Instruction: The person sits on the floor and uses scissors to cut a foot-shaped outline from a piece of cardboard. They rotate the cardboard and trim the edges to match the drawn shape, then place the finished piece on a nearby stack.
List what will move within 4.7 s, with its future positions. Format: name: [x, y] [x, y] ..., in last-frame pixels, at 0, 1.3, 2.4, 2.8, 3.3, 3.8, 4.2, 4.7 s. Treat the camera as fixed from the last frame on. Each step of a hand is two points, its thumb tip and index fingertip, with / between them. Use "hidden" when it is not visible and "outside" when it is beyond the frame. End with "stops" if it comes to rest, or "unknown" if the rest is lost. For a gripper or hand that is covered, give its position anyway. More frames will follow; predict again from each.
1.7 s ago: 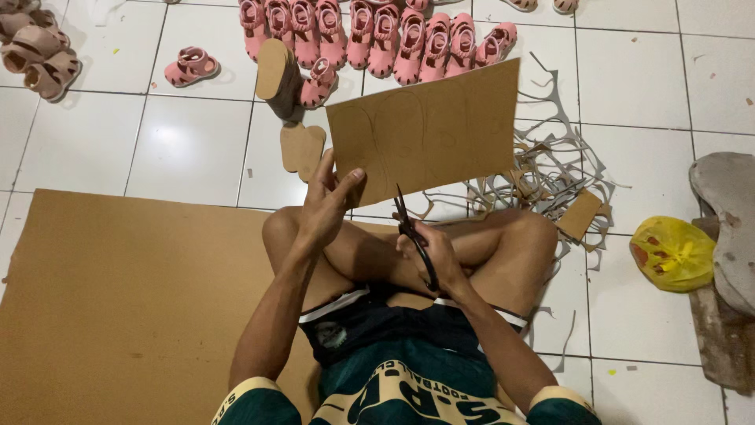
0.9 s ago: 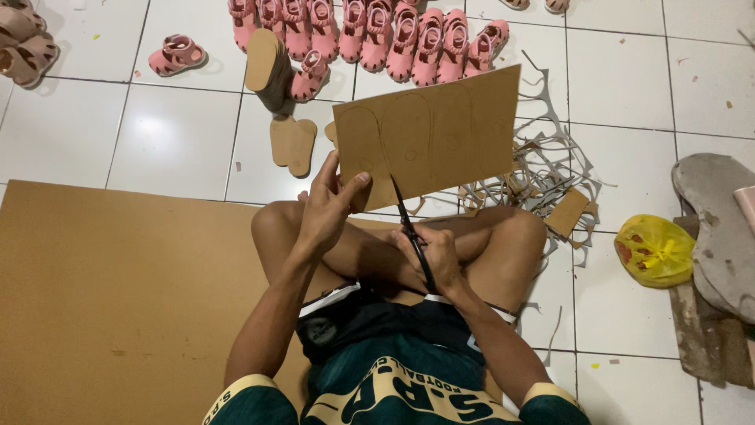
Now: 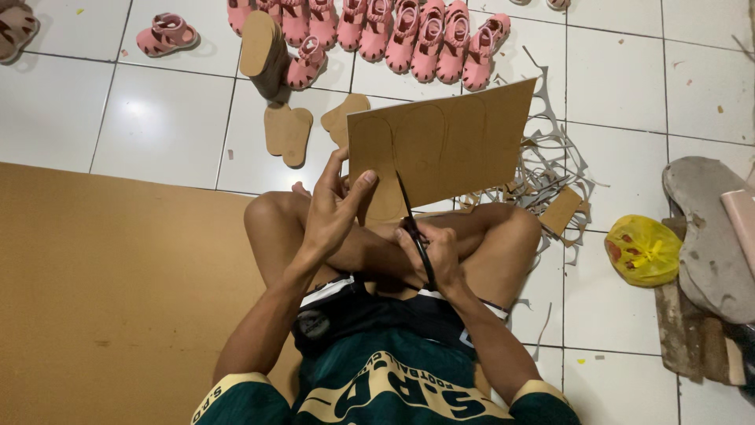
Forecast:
brown cardboard with traced insole shape: [436, 149] [439, 164] [439, 177] [438, 179] [439, 189] [432, 194] [413, 215] [400, 226]
left hand: [371, 175]/[364, 147] [379, 183]/[372, 152] [387, 180]/[387, 164] [388, 175]/[390, 164] [394, 186]/[396, 171] [393, 186]/[395, 179] [392, 189]/[394, 193] [394, 193]/[388, 203]
right hand: [400, 231]/[402, 232] [405, 232]/[407, 233] [411, 240]/[409, 231] [409, 233]/[404, 227] [403, 228]/[405, 224] [402, 223]/[406, 221] [400, 226]/[409, 215] [405, 224]/[409, 224]

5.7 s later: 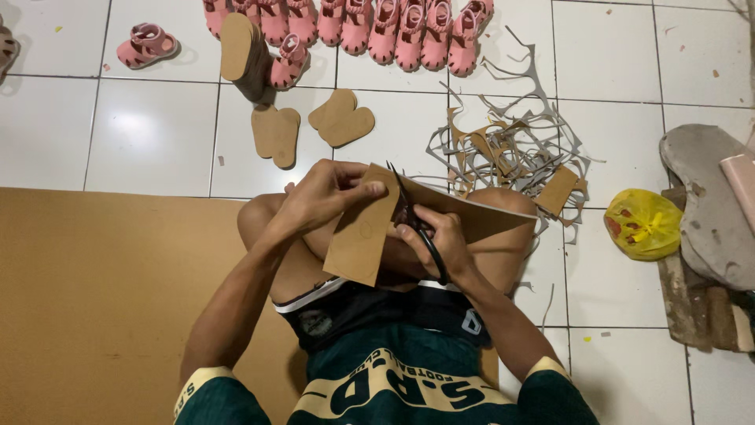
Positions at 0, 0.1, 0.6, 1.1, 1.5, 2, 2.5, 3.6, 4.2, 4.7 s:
black scissors: [415, 222] [415, 210] [403, 189] [401, 185] [402, 187] [408, 195] [411, 199] [405, 198] [405, 204] [404, 198]
brown cardboard with traced insole shape: [366, 224] [368, 209] [351, 182] [348, 187] [345, 189] [344, 190] [341, 186] [338, 178] [338, 161] [340, 158]
left hand: [376, 191]/[378, 187] [353, 158]/[369, 146] [376, 159]/[359, 133] [377, 169]/[356, 142] [377, 170]/[353, 141] [379, 177]/[362, 143] [378, 177]/[367, 141] [371, 176]/[368, 155] [370, 162]/[366, 161] [372, 177]/[364, 167]
right hand: [400, 225]/[406, 225] [401, 214]/[404, 222] [392, 192]/[394, 202] [387, 186]/[401, 200] [387, 187]/[394, 195] [392, 196]/[396, 207] [394, 202]/[397, 209] [391, 202]/[389, 203] [388, 207]/[389, 208] [391, 201]/[393, 207]

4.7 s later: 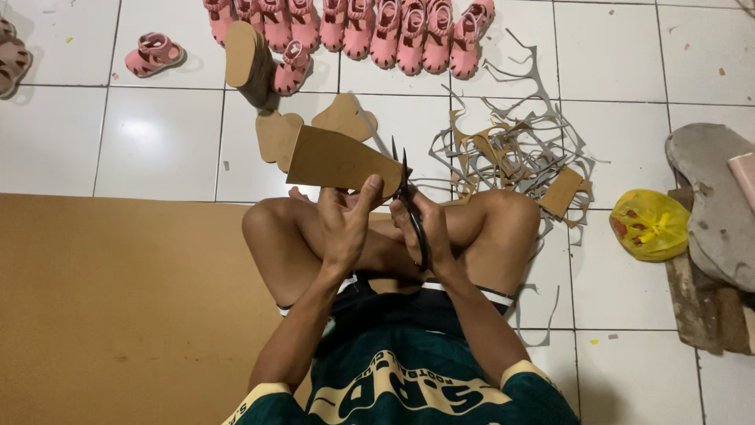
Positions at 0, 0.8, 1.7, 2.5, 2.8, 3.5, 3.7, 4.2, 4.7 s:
black scissors: [406, 201] [407, 208] [410, 213] [412, 216] [414, 220] [420, 220] stops
brown cardboard with traced insole shape: [342, 162] [340, 155] [345, 146] [365, 153] [366, 158] [377, 174] [377, 177] [376, 176] [384, 194]
leftover brown cardboard sheet: hidden [391, 131] [391, 134] [420, 148] [412, 157] hidden hidden hidden hidden
left hand: [373, 180]/[366, 170] [372, 180]/[366, 170] [369, 178]/[365, 165] [372, 174]/[369, 159] [374, 175]/[370, 159] [380, 178]/[369, 153] [380, 178]/[369, 155] [375, 171]/[366, 148] [384, 184]/[375, 160]
right hand: [394, 204]/[395, 210] [392, 212]/[388, 205] [394, 220]/[395, 219] [397, 218]/[396, 220] [398, 220]/[399, 222] [400, 221]/[400, 208] [406, 221]/[401, 212] [406, 222]/[400, 215] [413, 218]/[413, 218]

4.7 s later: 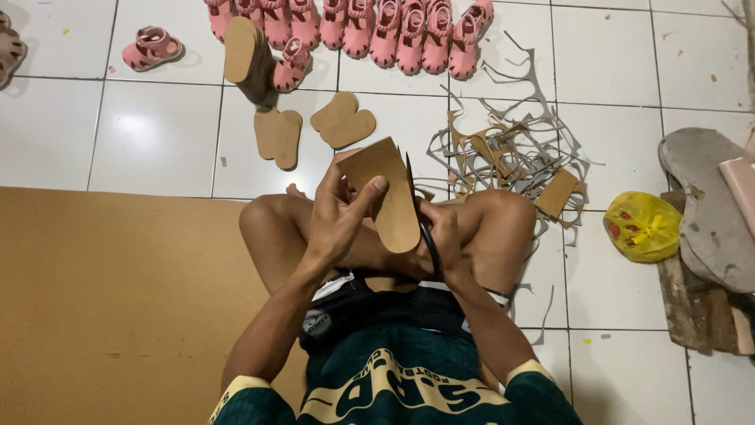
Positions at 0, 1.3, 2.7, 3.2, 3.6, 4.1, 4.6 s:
brown cardboard with traced insole shape: [383, 191] [386, 205] [382, 216] [374, 198] [366, 197] [370, 205] [366, 205]
left hand: [383, 182]/[374, 158] [389, 194]/[386, 172] [390, 195]/[391, 182] [382, 185]/[384, 177] [370, 177]/[372, 153] [379, 189]/[382, 171] [377, 194]/[381, 168]
right hand: [411, 217]/[411, 217] [411, 222]/[408, 215] [410, 226]/[409, 221] [396, 212]/[398, 216] [392, 217]/[395, 221] [396, 212]/[393, 202] [398, 219]/[399, 223]

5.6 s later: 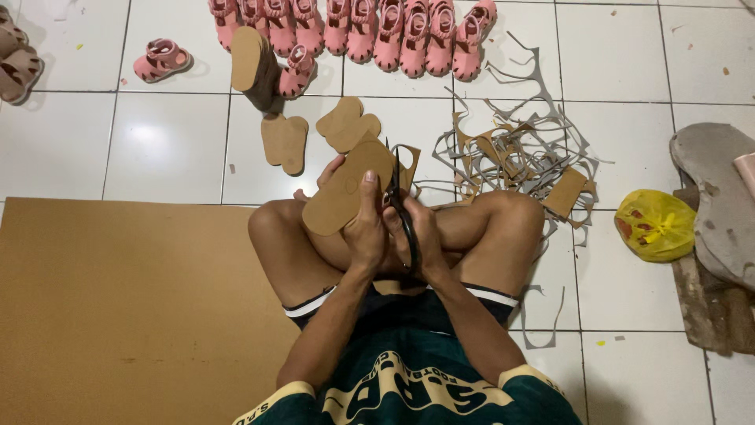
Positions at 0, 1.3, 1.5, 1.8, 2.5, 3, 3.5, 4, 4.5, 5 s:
black scissors: [396, 203] [408, 205] [408, 205] [411, 205] [414, 208] [416, 208] [406, 200] [408, 202] [426, 196] [438, 194]
brown cardboard with traced insole shape: [348, 189] [349, 194] [348, 192] [353, 194] [353, 194] [353, 184] [348, 175] [347, 177] [368, 160] [386, 153]
leftover brown cardboard sheet: [403, 171] [395, 172] [395, 172] [393, 176] [394, 184] [396, 202] [400, 180] [396, 188] [397, 201] [408, 204]
left hand: [368, 174]/[346, 157] [375, 189]/[356, 161] [374, 188]/[357, 162] [378, 191]/[362, 163] [381, 197]/[367, 167] [377, 190]/[369, 158] [376, 181]/[374, 166] [378, 184]/[374, 161] [330, 186]/[314, 172] [375, 215]/[369, 207]
right hand: [384, 209]/[386, 204] [395, 215]/[390, 207] [396, 214]/[391, 208] [400, 213]/[393, 209] [403, 217]/[399, 215] [402, 217]/[400, 211] [396, 207]/[398, 210] [398, 209]/[396, 213] [417, 201]/[403, 200] [430, 200]/[417, 200]

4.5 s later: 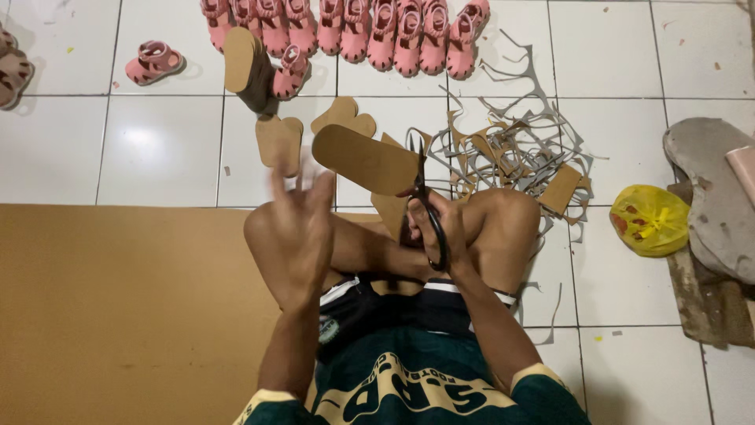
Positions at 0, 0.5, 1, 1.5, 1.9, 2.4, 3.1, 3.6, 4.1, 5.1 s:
black scissors: [422, 195] [434, 193] [413, 195] [410, 200] [410, 206] [411, 211] [411, 215] [412, 218] [413, 221] [432, 191]
brown cardboard with traced insole shape: [363, 159] [381, 152] [355, 163] [350, 165] [349, 163] [350, 160] [348, 156] [351, 155] [352, 156] [360, 200]
leftover brown cardboard sheet: [394, 201] [405, 203] [398, 193] [401, 188] [403, 184] [403, 186] [402, 188] [398, 189] [396, 189] [412, 149]
left hand: [326, 186]/[310, 172] [372, 215]/[366, 207] [380, 177]/[373, 168] [375, 182]/[368, 173] [372, 183]/[366, 171] [374, 184]/[367, 169] [370, 186]/[364, 165] [370, 185]/[366, 161] [369, 188]/[362, 161] [382, 199]/[379, 186]
right hand: [413, 200]/[399, 200] [427, 199]/[414, 199] [399, 201]/[403, 205] [400, 210]/[396, 209] [399, 215]/[391, 208] [401, 220]/[395, 215] [398, 225]/[397, 222] [398, 228]/[403, 230] [401, 232]/[402, 233] [399, 196]/[408, 184]

